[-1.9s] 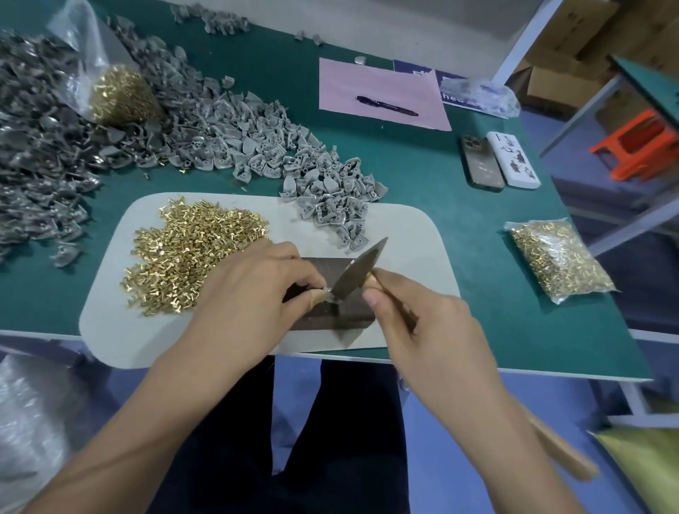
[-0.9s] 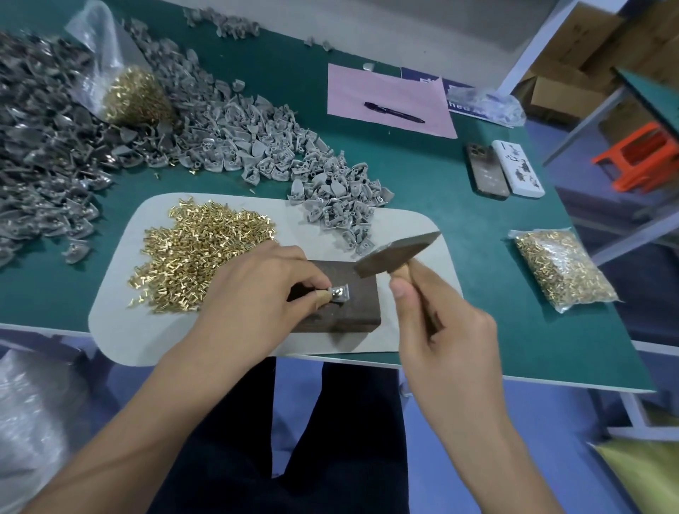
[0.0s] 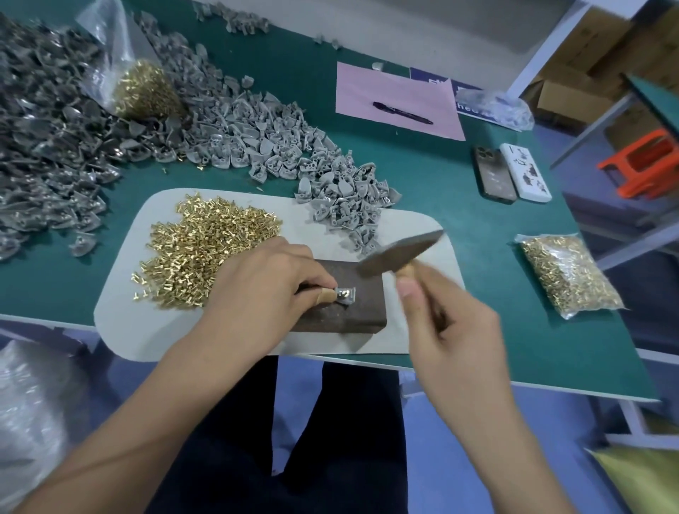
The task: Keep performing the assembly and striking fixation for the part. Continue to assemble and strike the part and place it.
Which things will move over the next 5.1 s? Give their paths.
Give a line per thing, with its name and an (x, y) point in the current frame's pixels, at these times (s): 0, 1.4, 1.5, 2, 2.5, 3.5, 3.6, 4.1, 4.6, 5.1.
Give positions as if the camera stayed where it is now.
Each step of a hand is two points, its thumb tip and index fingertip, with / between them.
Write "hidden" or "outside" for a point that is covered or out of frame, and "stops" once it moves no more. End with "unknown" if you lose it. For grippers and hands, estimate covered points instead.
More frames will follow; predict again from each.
wooden-handled hammer: (399, 254) (425, 267) stops
small gray plastic part: (345, 296) (87, 261) (80, 259) (66, 261) (72, 240) hidden hidden hidden hidden hidden
small gray plastic part: hidden hidden hidden hidden hidden hidden hidden (322, 219) (335, 287) (328, 283)
left hand: (338, 294)/(334, 286) (77, 271)/(68, 270) (68, 272)/(62, 271) (75, 266)/(67, 255) (96, 244)/(86, 229) (336, 217)/(331, 199) (336, 215)/(332, 196) (317, 218)/(322, 214) (325, 290)/(331, 268) (319, 287)/(323, 279)
right hand: (406, 282)/(391, 278) (141, 264)/(134, 261) (120, 270)/(117, 272) (122, 283)/(134, 290) (144, 278)/(143, 270) (383, 249)/(374, 242) (388, 254)/(379, 246) (380, 258)/(372, 251) (361, 284)/(358, 286) (335, 282)/(338, 281)

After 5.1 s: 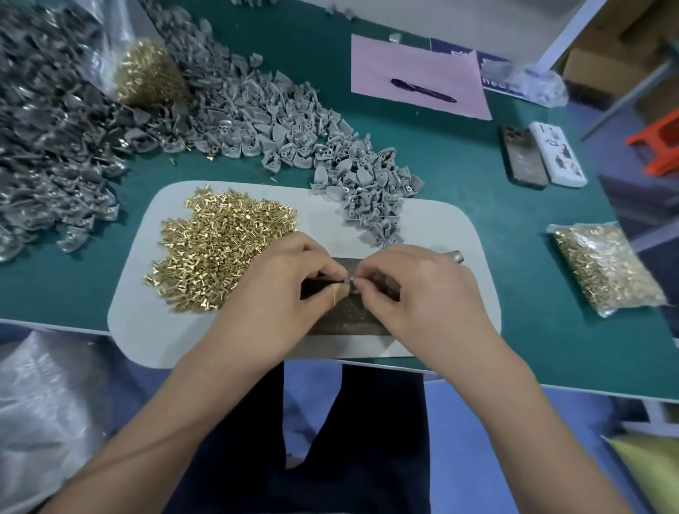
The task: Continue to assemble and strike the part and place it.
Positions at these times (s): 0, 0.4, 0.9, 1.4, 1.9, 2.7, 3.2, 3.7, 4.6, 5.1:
wooden-handled hammer: (454, 258) (454, 258) (454, 258) (454, 258) (435, 267) (404, 252) (386, 260) (394, 260) (439, 269) (440, 269)
small gray plastic part: (351, 285) (349, 284) (347, 283) (349, 283) (358, 285) (359, 287) (357, 289) (359, 287) (348, 279) (182, 264)
left hand: (341, 289)/(346, 281) (343, 290)/(347, 278) (342, 289)/(346, 283) (343, 287)/(351, 278) (348, 282)/(350, 275) (350, 283)/(352, 275) (347, 283)/(351, 276) (351, 284)/(350, 277) (335, 286)/(339, 284) (173, 277)/(174, 261)
right hand: (359, 284)/(362, 282) (357, 280)/(360, 283) (361, 296)/(361, 294) (358, 282)/(356, 290) (454, 296)/(461, 288) (427, 287)/(411, 282) (409, 287)/(395, 275) (414, 291)/(395, 282) (453, 297)/(449, 280) (193, 262)/(187, 257)

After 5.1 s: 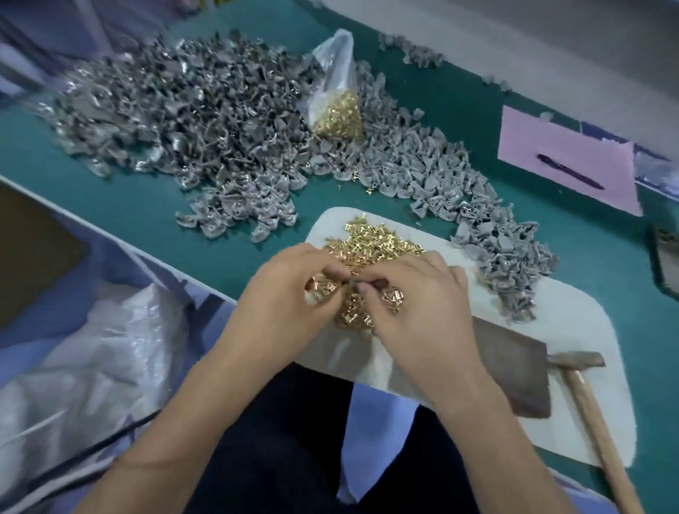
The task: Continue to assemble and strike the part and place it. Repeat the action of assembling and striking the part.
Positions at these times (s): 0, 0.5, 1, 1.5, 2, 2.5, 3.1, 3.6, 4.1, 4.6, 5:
small gray plastic part: (353, 284) (271, 259) (264, 229) hidden hidden hidden hidden hidden hidden hidden hidden
small gray plastic part: hidden hidden hidden hidden hidden hidden (531, 316) (548, 355) (496, 354) (498, 354) (496, 348)
left hand: (342, 292)/(349, 280) (267, 258)/(261, 253) (272, 271)/(273, 268) (317, 275)/(315, 273) (383, 277)/(373, 290) (564, 336)/(538, 358) (537, 320)/(522, 305) (540, 360)/(537, 348) (488, 355)/(492, 345) (497, 358)/(491, 344) (495, 353)/(492, 342)
right hand: (363, 285)/(359, 279) (277, 250)/(277, 252) (271, 217)/(269, 223) (365, 279)/(358, 274) (376, 295)/(379, 274) (538, 353)/(547, 347) (607, 386)/(618, 393) (589, 384)/(597, 390) (511, 356)/(507, 357) (509, 356)/(503, 361) (508, 358)/(519, 375)

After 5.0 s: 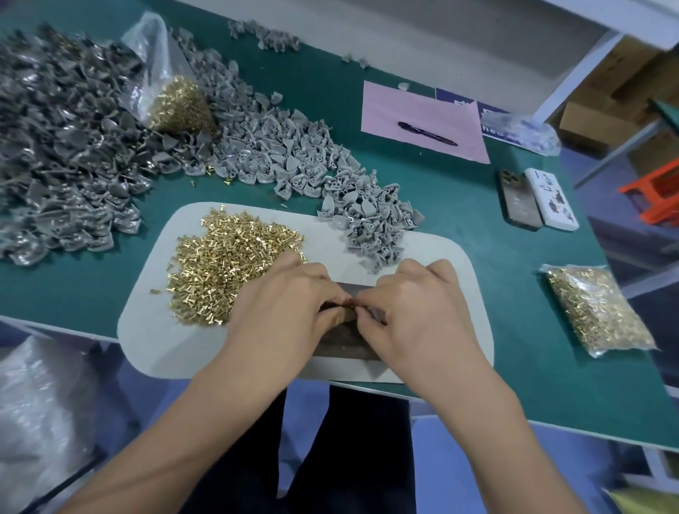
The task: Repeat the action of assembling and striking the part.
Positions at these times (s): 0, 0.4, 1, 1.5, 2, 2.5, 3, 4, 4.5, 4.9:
wooden-handled hammer: (437, 299) (435, 299) (432, 300) (414, 270) (389, 286) (408, 267) (402, 280) (443, 299) stops
small gray plastic part: (351, 305) (353, 310) (364, 311) (361, 307) (358, 306) (361, 303) (360, 302) (222, 264) (107, 260) (97, 250)
left hand: (351, 311)/(349, 301) (354, 313)/(350, 301) (358, 312)/(356, 299) (357, 304)/(355, 298) (357, 304)/(350, 297) (356, 303)/(351, 295) (358, 302)/(350, 297) (213, 269)/(207, 259) (92, 268)/(91, 260) (131, 281)/(134, 263)
right hand: (362, 312)/(371, 325) (362, 305)/(360, 317) (438, 329)/(451, 320) (443, 305)/(425, 311) (405, 311)/(400, 319) (414, 297)/(412, 315) (421, 306)/(419, 313) (235, 266)/(218, 247) (122, 261)/(103, 250) (160, 239)/(143, 227)

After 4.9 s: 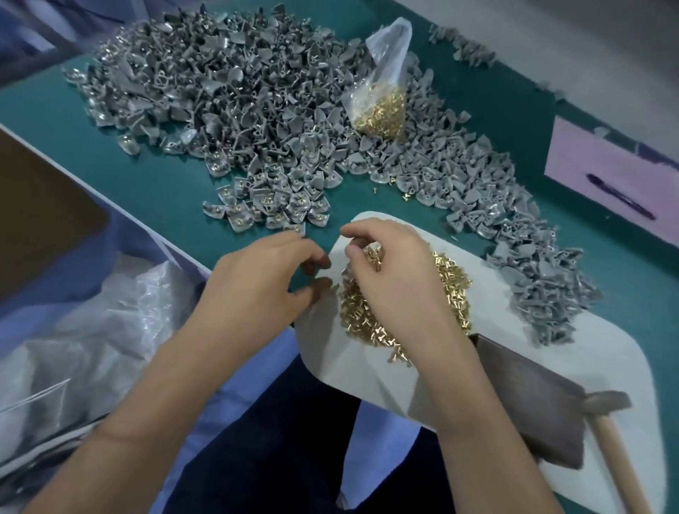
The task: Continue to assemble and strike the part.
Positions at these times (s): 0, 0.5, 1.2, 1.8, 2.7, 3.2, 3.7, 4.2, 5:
small gray plastic part: hidden hidden hidden hidden hidden (514, 270) (553, 327) (536, 407) (530, 402)
left hand: (323, 280)/(328, 263) (334, 272)/(335, 268) (333, 273)/(339, 262) (349, 249)/(358, 256) (508, 270)/(517, 258) (511, 267)/(516, 259) (551, 336)/(566, 330) (515, 416)/(536, 395) (506, 398)/(517, 391)
right hand: (353, 246)/(341, 230) (385, 267)/(372, 255) (355, 273)/(340, 265) (363, 268)/(360, 251) (622, 332)/(598, 354) (590, 328)/(587, 368) (603, 349)/(596, 354) (617, 422)/(596, 435) (541, 398)/(538, 395)

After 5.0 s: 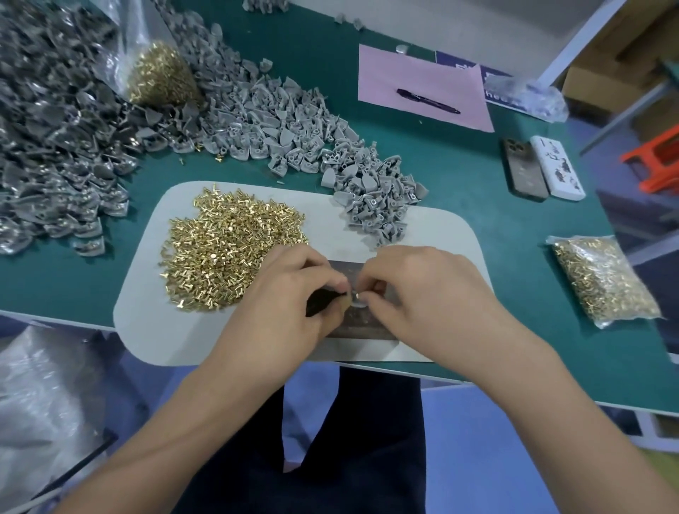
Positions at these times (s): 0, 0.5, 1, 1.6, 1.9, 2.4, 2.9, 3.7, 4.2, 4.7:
wooden-handled hammer: (448, 270) (448, 270) (448, 270) (448, 270) (448, 270) (472, 257) (406, 269) (398, 282) (446, 275) (420, 279)
small gray plastic part: (356, 298) (357, 301) (353, 300) (353, 300) (355, 301) (362, 299) (363, 298) (361, 298) (362, 299) (252, 276)
left hand: (342, 304)/(346, 294) (341, 304)/(347, 293) (342, 304)/(347, 293) (341, 304)/(349, 294) (342, 303)/(351, 294) (352, 297)/(352, 294) (354, 294)/(352, 286) (358, 290)/(356, 286) (357, 294)/(354, 289) (251, 288)/(245, 282)
right hand: (359, 290)/(359, 289) (370, 302)/(367, 306) (360, 297)/(359, 302) (367, 299)/(360, 303) (360, 298)/(357, 301) (482, 286)/(470, 292) (424, 294)/(417, 299) (416, 302)/(413, 303) (458, 291)/(458, 283) (258, 279)/(257, 273)

